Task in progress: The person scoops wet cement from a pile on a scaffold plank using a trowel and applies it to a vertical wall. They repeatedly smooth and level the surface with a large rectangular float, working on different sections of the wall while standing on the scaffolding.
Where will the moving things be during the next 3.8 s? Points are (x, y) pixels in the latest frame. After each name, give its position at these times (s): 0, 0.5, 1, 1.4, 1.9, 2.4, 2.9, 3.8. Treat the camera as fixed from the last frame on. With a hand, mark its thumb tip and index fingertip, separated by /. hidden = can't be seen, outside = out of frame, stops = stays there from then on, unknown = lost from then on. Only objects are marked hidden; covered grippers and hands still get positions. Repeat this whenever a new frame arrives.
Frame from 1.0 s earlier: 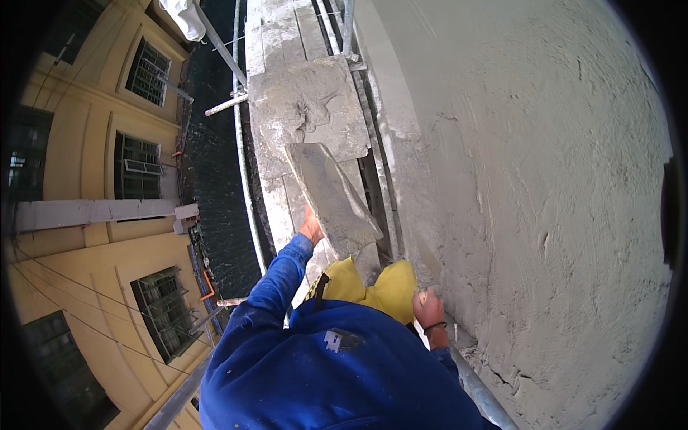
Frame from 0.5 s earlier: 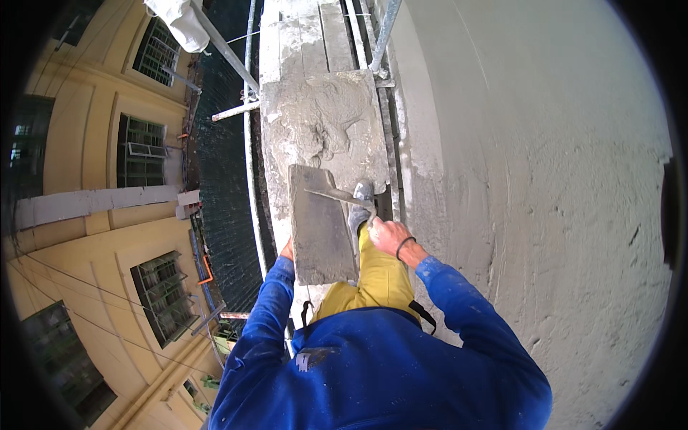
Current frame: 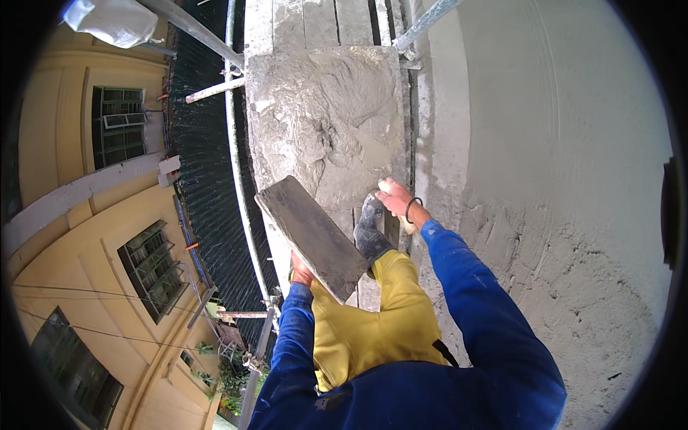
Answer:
large rectangular plastering float: (312, 239) (316, 209) (313, 196) (300, 196) (313, 187) (297, 185) (281, 179) (258, 187)
wooden-handled trowel: (383, 183) (374, 95) (404, 122) (392, 105) (375, 139) (365, 142) (347, 158) (287, 180)
left hand: (298, 239)/(311, 233) (304, 217)/(316, 215) (296, 199)/(311, 198) (289, 206)/(303, 206) (300, 190)/(312, 187) (290, 192)/(287, 188) (262, 177)/(279, 180) (243, 192)/(253, 193)
right hand: (378, 193)/(383, 186) (368, 111)/(372, 109) (407, 145)/(413, 140) (386, 116)/(387, 116) (391, 163)/(393, 157) (353, 160)/(358, 162) (346, 181)/(349, 175) (296, 193)/(301, 196)

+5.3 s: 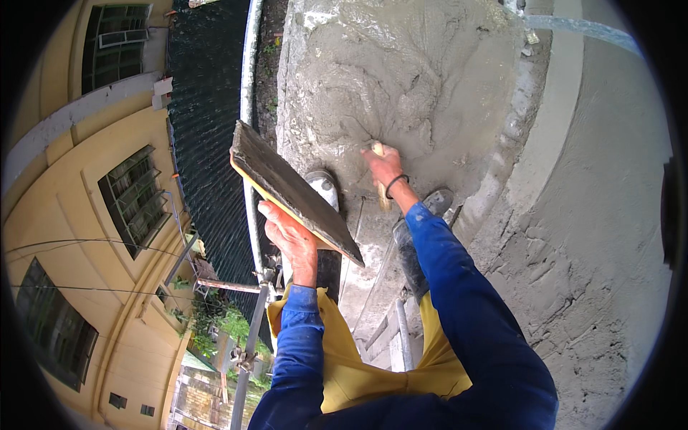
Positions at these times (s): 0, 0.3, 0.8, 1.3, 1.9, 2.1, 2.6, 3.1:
large rectangular plastering float: (295, 193) (298, 199) (307, 202) (360, 184) (352, 182) (349, 177) (353, 172) (333, 169)
wooden-handled trowel: (368, 139) (409, 180) (404, 150) (470, 176) (480, 163) (471, 144) (459, 193) (446, 164)
left hand: (266, 209)/(289, 201) (267, 211)/(296, 205) (283, 216)/(300, 208) (329, 177)/(347, 182) (334, 190)/(341, 179) (334, 186)/(336, 175) (338, 185)/(341, 172) (310, 175)/(332, 165)
right hand: (363, 150)/(370, 160) (390, 199)/(403, 208) (402, 169)/(409, 168) (483, 200)/(475, 219) (476, 183)/(485, 184) (464, 165)/(472, 162) (445, 218)/(447, 219) (429, 178)/(433, 186)

